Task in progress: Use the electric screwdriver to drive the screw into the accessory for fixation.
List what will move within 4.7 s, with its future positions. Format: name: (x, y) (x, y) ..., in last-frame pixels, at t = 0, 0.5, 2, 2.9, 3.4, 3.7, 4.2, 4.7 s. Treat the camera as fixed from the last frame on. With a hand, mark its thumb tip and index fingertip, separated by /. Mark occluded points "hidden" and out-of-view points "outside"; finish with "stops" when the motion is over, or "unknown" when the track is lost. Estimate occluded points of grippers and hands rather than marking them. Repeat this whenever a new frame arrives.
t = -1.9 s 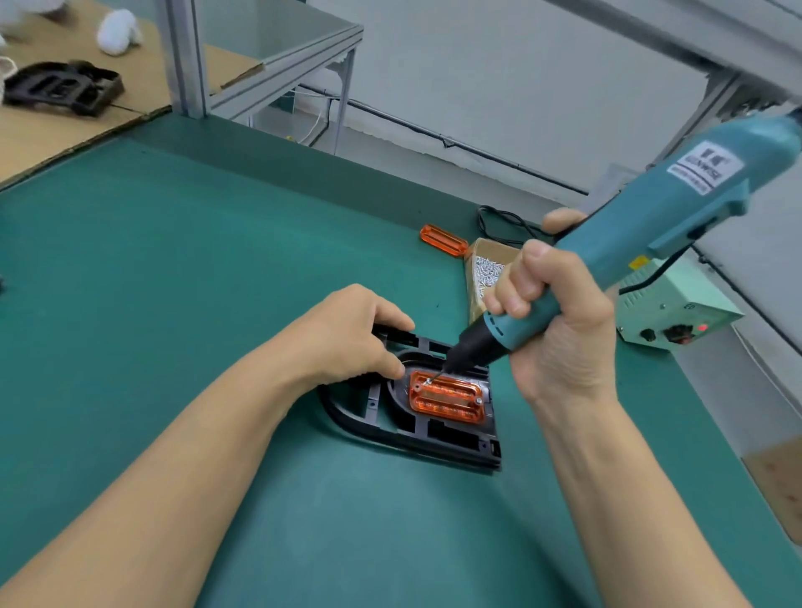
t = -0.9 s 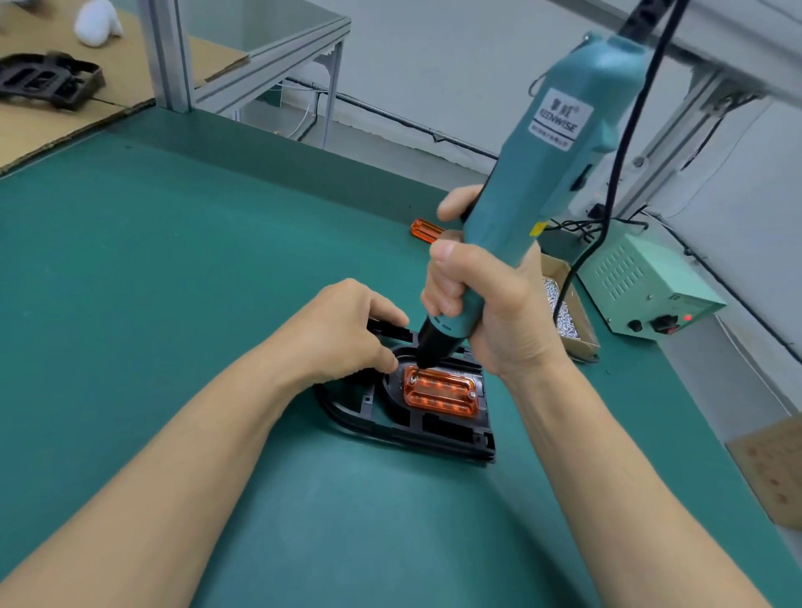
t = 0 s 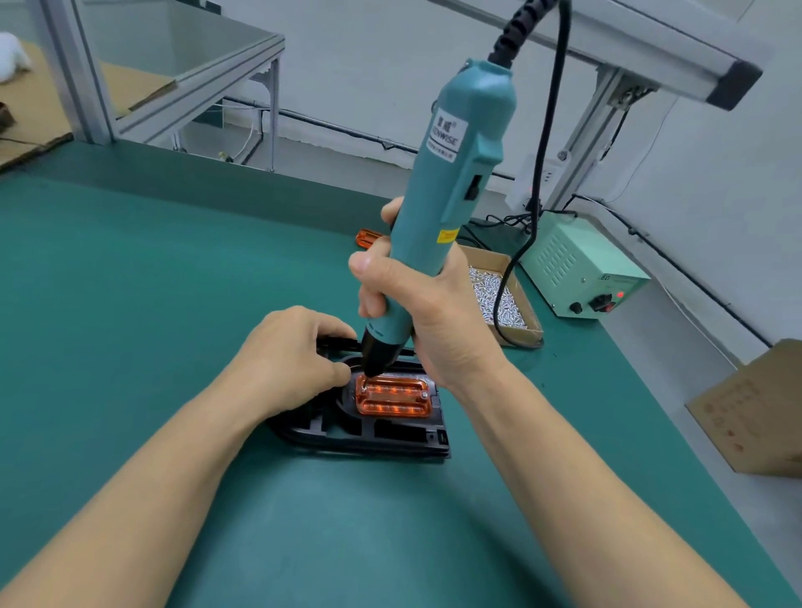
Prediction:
teal electric screwdriver: (437, 211) (436, 211) (452, 225) (448, 226) (456, 232) (558, 233) (785, 323) (698, 437)
left hand: (346, 370)/(367, 352) (347, 368)/(366, 342) (352, 365)/(364, 345) (348, 367)/(365, 348) (348, 368)/(362, 352) (347, 367)/(359, 348) (346, 363)/(354, 334) (349, 365)/(356, 334)
right hand: (353, 259)/(380, 221) (351, 253)/(382, 236) (370, 265)/(397, 243) (367, 272)/(399, 252) (372, 274)/(398, 246) (456, 238)/(484, 199) (706, 286)/(753, 306) (655, 376)/(662, 384)

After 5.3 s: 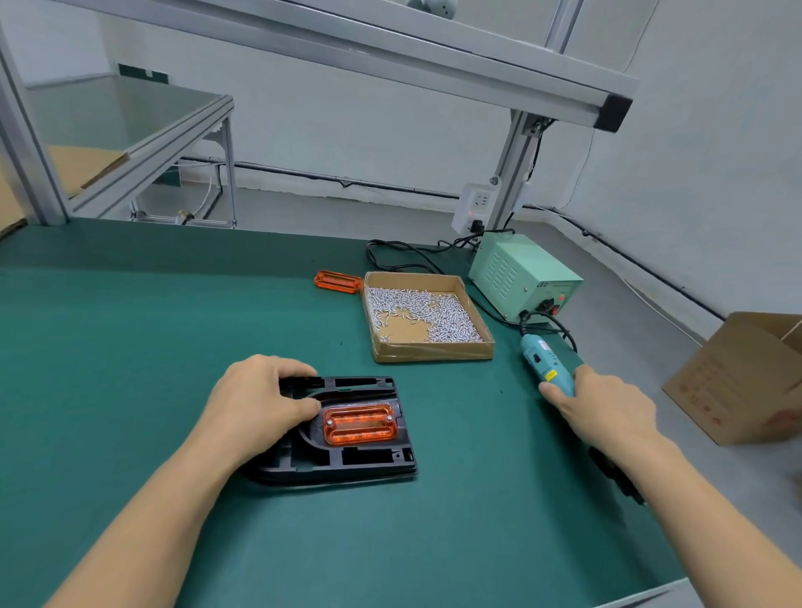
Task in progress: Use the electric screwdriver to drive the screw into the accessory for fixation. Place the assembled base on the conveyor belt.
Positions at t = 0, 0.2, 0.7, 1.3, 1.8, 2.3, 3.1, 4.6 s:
teal electric screwdriver: (579, 409) (566, 409) (557, 407) (556, 408) (554, 401) (554, 401) (554, 401) hidden
black plastic base with orange reflector: (333, 430) (334, 429) (333, 429) (333, 430) (335, 430) (338, 432) (309, 407) outside
left hand: (316, 400)/(318, 370) (316, 399)/(320, 371) (316, 400)/(318, 371) (317, 402)/(319, 372) (316, 401)/(319, 369) (325, 393)/(325, 340) (296, 404)/(222, 357) outside
right hand: (544, 376)/(580, 393) (536, 375)/(570, 392) (525, 378)/(554, 378) (516, 376)/(542, 347) (398, 384)/(394, 337) (347, 389)/(333, 362) (335, 382)/(327, 335) (36, 365)/(8, 285)

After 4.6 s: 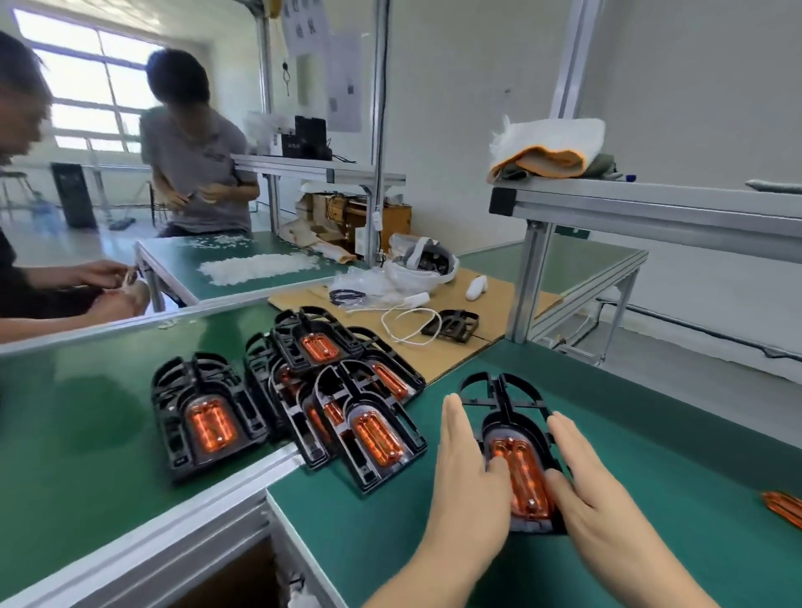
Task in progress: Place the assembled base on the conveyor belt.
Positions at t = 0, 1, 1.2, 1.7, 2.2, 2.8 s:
black plastic base with orange reflector: (513, 456) (304, 320) (306, 317) (307, 324) (303, 328) (302, 329)
left hand: (496, 447)/(448, 378) (290, 322)/(254, 286) (286, 321)/(257, 286) (288, 330)/(261, 300) (286, 336)/(257, 300) (291, 328)/(254, 298)
right hand: (542, 461)/(544, 402) (333, 319)/(306, 303) (332, 315)/(307, 306) (327, 324)/(307, 312) (331, 328)/(318, 300) (325, 327)/(326, 300)

